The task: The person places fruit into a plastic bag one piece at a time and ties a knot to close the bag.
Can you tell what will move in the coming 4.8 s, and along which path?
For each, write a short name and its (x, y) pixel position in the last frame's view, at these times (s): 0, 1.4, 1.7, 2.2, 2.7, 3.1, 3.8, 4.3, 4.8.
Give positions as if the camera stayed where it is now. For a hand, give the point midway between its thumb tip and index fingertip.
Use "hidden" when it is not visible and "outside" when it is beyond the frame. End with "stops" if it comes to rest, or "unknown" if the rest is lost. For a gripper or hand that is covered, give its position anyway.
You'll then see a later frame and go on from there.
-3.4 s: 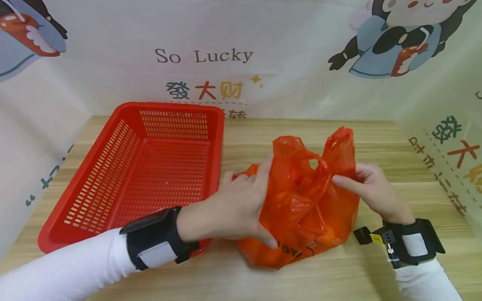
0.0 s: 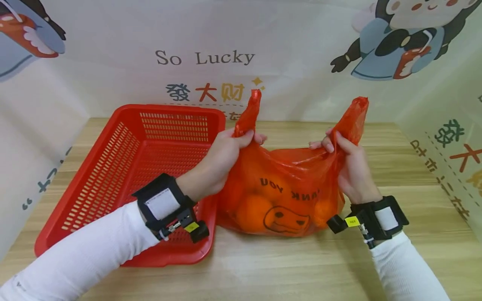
red plastic bag of fruit: (282, 188) (277, 191) (277, 190) (278, 189) (279, 187) (277, 188) (275, 187) (273, 184) (274, 181)
left hand: (254, 138) (282, 139) (281, 138) (282, 138) (280, 130) (278, 136) (273, 136) (265, 133) (271, 136)
right hand: (316, 133) (273, 142) (270, 148) (277, 135) (280, 131) (279, 130) (269, 134) (272, 130) (273, 132)

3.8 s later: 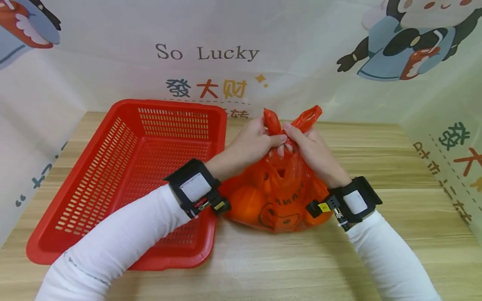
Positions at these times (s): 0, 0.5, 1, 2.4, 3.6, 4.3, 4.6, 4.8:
left hand: (276, 136) (269, 133) (275, 136) (271, 147) (276, 145) (270, 139) (273, 137) (271, 134)
right hand: (273, 134) (275, 130) (277, 132) (275, 155) (284, 141) (284, 144) (292, 143) (295, 152)

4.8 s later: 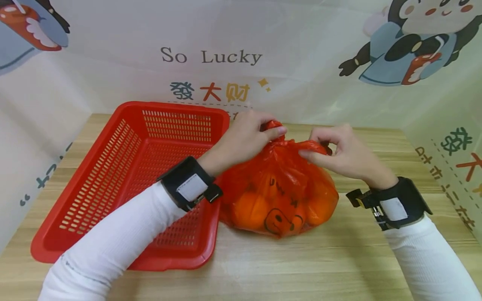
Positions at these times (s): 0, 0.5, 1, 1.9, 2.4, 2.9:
left hand: (274, 136) (266, 136) (254, 136) (249, 134) (238, 138) (228, 140)
right hand: (297, 154) (305, 157) (310, 169) (313, 159) (305, 174) (320, 187)

